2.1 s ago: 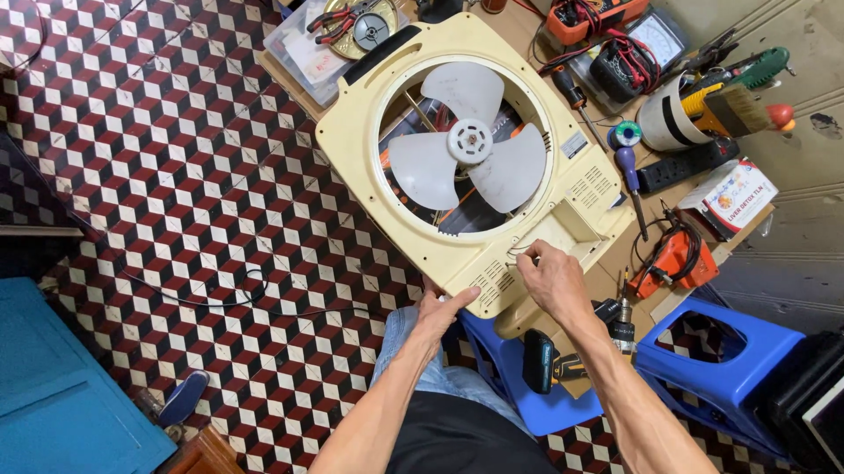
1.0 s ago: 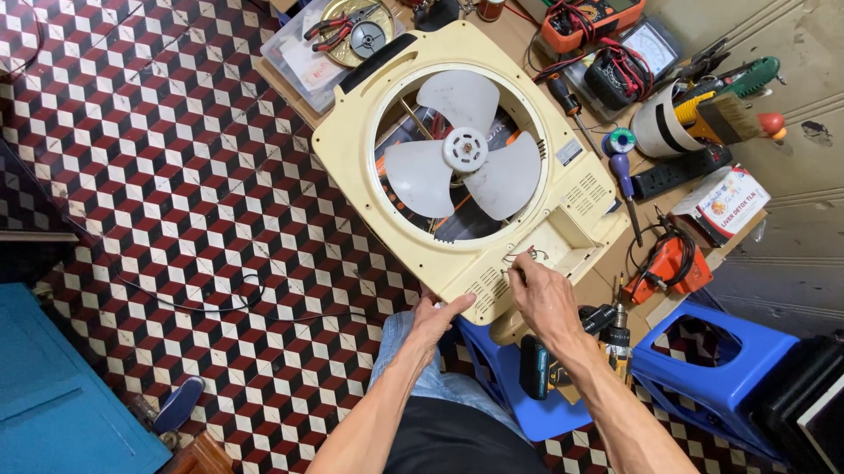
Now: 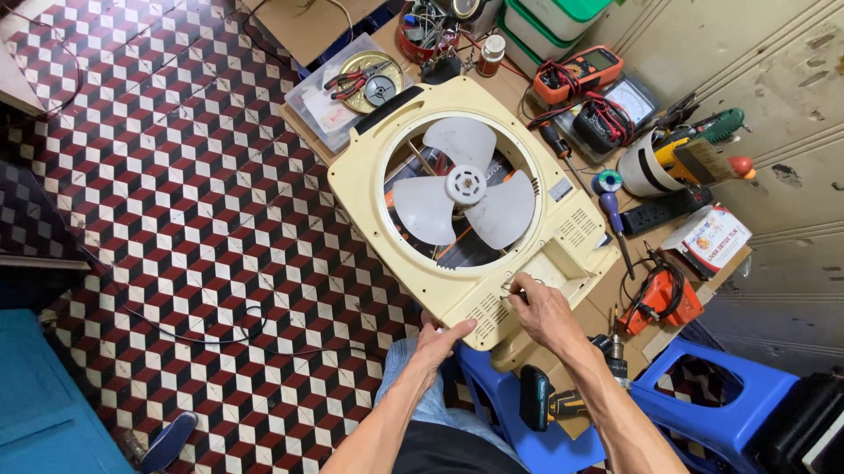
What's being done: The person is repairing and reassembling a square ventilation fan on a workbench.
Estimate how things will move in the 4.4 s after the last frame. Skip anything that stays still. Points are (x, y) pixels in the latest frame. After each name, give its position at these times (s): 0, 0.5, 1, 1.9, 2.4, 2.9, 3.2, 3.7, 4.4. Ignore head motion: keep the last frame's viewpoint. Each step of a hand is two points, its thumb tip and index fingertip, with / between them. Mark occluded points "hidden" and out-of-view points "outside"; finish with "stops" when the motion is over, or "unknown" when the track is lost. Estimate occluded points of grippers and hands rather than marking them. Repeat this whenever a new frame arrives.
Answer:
red and black screwdriver: hidden hidden (464, 281) (429, 285) (413, 283) (410, 284) (419, 281) (432, 275) (440, 276)
left hand: (471, 323)/(437, 308) (471, 324)/(465, 322) (378, 284)/(388, 280) (407, 295)/(410, 278) (418, 290)/(414, 276) (426, 290)/(423, 280) (429, 290)/(419, 281) (430, 287)/(426, 278) (436, 286)/(427, 279)
right hand: (512, 297)/(515, 290) (514, 291)/(522, 289) (441, 280)/(449, 274) (420, 283)/(431, 284) (408, 280)/(418, 271) (410, 285)/(417, 276) (419, 280)/(422, 269) (424, 272)/(436, 264) (429, 272)/(445, 268)

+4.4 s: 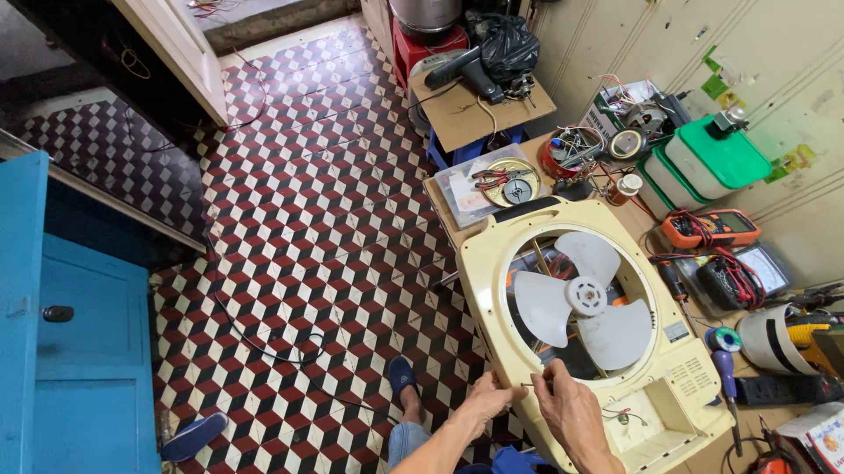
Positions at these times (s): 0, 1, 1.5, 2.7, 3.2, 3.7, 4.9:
red and black screwdriver: (542, 384) (535, 383) (532, 375) (570, 363) (508, 319) (519, 298) (461, 231)
small white tissue wad: hidden hidden (483, 385) (425, 312) (410, 287) (414, 266) (416, 273)
left hand: (524, 390)/(511, 379) (523, 388)/(504, 379) (493, 370)/(483, 364) (426, 295)/(430, 310) (408, 271)/(418, 276) (410, 245)/(421, 260) (426, 245)/(430, 256)
right hand: (534, 377)/(548, 378) (531, 386)/(540, 380) (524, 375)/(538, 374) (575, 353)/(589, 352) (526, 313)/(530, 314) (543, 295)/(540, 295) (459, 232)/(466, 229)

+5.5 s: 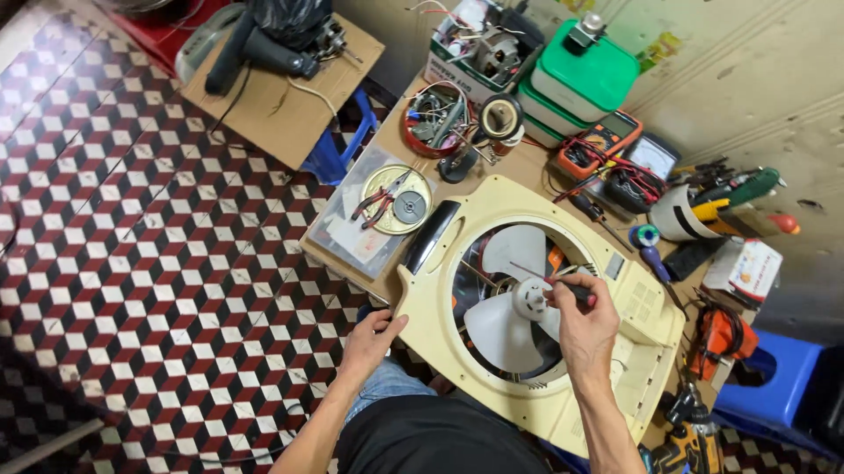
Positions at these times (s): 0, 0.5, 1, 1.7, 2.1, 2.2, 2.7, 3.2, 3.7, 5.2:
red and black screwdriver: (554, 283) (606, 276) (569, 285) (564, 306) (555, 328) (553, 331) (539, 341) (525, 342) (531, 355) (580, 330)
small white tissue wad: (401, 317) (400, 287) (406, 288) (411, 271) (442, 237) (444, 228) (457, 213) (459, 216) (463, 221) (454, 229)
left hand: (403, 316)/(397, 312) (418, 273)/(415, 269) (420, 288)/(413, 276) (416, 280)/(414, 265) (434, 241)/(434, 229) (440, 230)/(439, 222) (454, 222)/(453, 219) (454, 229)/(459, 217) (456, 230)/(463, 219) (448, 245)/(447, 233)
right hand: (557, 286)/(559, 281) (613, 279)/(616, 274) (580, 286)/(578, 280) (577, 311)/(576, 306) (571, 335)/(571, 330) (570, 340)/(570, 335) (552, 350)/(552, 346) (539, 349)/(538, 345) (544, 365)/(543, 359) (600, 297)/(587, 297)

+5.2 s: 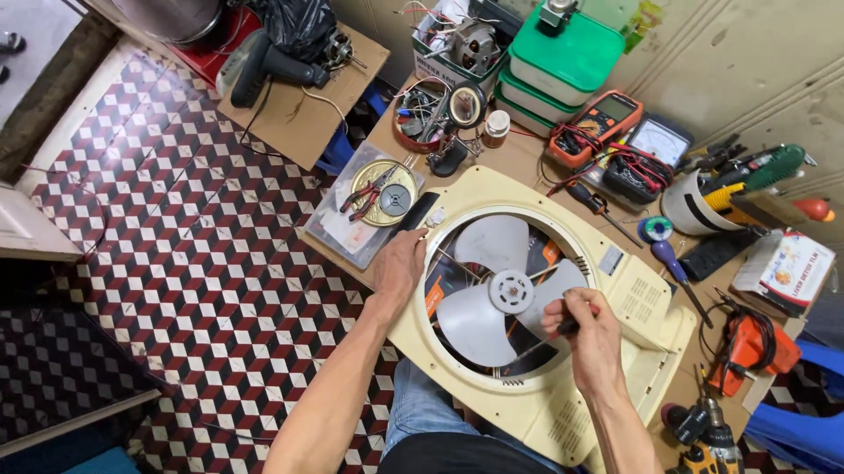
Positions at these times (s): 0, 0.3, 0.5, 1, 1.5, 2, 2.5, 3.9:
grey three-blade fan impeller: (510, 291) (510, 291) (510, 291) (510, 290) (510, 286) (512, 294) (511, 296) (511, 312)
red and black screwdriver: (557, 333) (537, 325) (536, 319) (511, 313) (506, 315) (481, 310) (481, 315) (492, 279)
small white tissue wad: (430, 226) (435, 217) (437, 217) (439, 219) (423, 229) (425, 237) (417, 260) (442, 279)
left hand: (424, 243)/(424, 231) (429, 229)/(438, 219) (430, 230)/(439, 219) (433, 229)/(440, 222) (420, 238)/(425, 232) (424, 248)/(428, 243) (412, 267)/(418, 260) (428, 282)/(438, 280)
right hand: (578, 297)/(567, 298) (527, 287)/(520, 285) (523, 284)/(515, 284) (497, 314)/(503, 313) (493, 316)/(499, 316) (470, 314)/(481, 305) (469, 318)/(480, 309) (459, 277)/(461, 275)

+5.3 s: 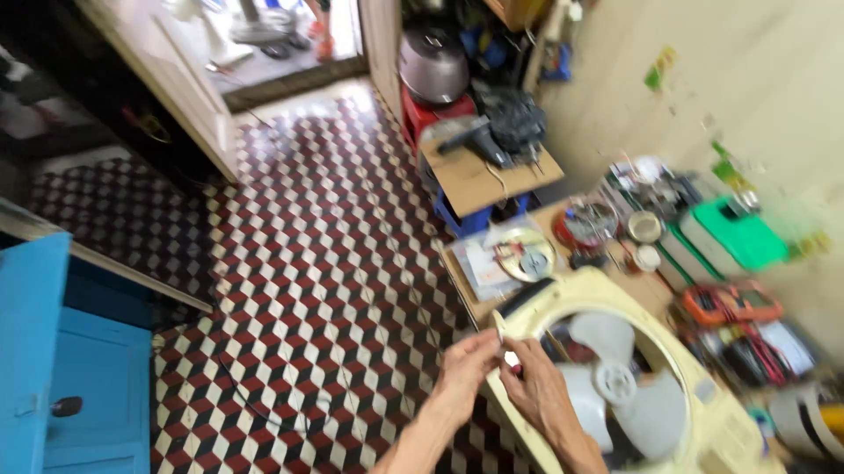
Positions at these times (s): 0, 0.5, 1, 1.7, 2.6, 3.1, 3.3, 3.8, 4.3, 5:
grey three-blade fan impeller: (615, 383) (615, 383) (615, 383) (615, 383) (581, 351) (576, 353) (575, 350) (572, 359) (577, 355) (584, 350)
red and black screwdriver: (516, 369) (617, 391) (612, 385) (597, 368) (607, 341) (587, 335) (581, 334) (556, 331) (620, 351) (596, 361)
small white tissue wad: (509, 355) (587, 368) (581, 368) (567, 344) (595, 330) (578, 326) (573, 324) (548, 320) (588, 334) (567, 326)
left hand: (496, 337)/(502, 330) (585, 373)/(586, 365) (576, 359)/(576, 363) (555, 336)/(550, 342) (554, 337)/(544, 333) (550, 339)/(556, 348) (551, 339)/(558, 347) (544, 341)/(551, 355) (546, 336)/(546, 336) (547, 328)/(547, 329)
right hand: (507, 362)/(507, 336) (592, 377)/(589, 378) (594, 372)/(587, 366) (584, 353)/(585, 342) (595, 332)/(600, 329) (579, 326)/(581, 326) (576, 326)/(577, 324) (553, 324)/(553, 321) (596, 334)/(593, 335) (580, 327)/(574, 328)

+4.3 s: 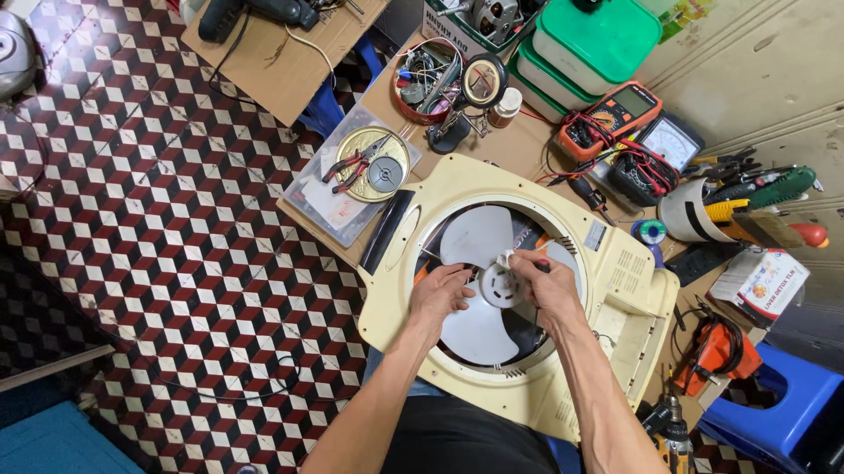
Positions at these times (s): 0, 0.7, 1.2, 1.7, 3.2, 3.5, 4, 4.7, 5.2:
red and black screwdriver: (542, 269) (519, 295) (503, 305) (495, 308) (632, 362) (629, 364) (621, 370) (625, 381) (631, 399)
small white tissue wad: (505, 259) (480, 263) (458, 265) (452, 269) (490, 298) (475, 290) (504, 274) (510, 281) (507, 287)
left hand: (462, 275)/(464, 268) (457, 277)/(461, 269) (459, 275)/(464, 267) (452, 276)/(454, 268) (486, 298)/(496, 287) (481, 277)/(490, 276) (521, 280)/(514, 265) (516, 284)/(521, 274) (523, 286)/(520, 272)
right hand: (513, 259)/(511, 257) (493, 262)/(489, 261) (472, 264)/(467, 263) (465, 269)/(461, 266) (609, 346)/(598, 334) (606, 347)/(596, 336) (599, 352)/(590, 342) (602, 362)/(594, 352) (615, 372)/(608, 360)

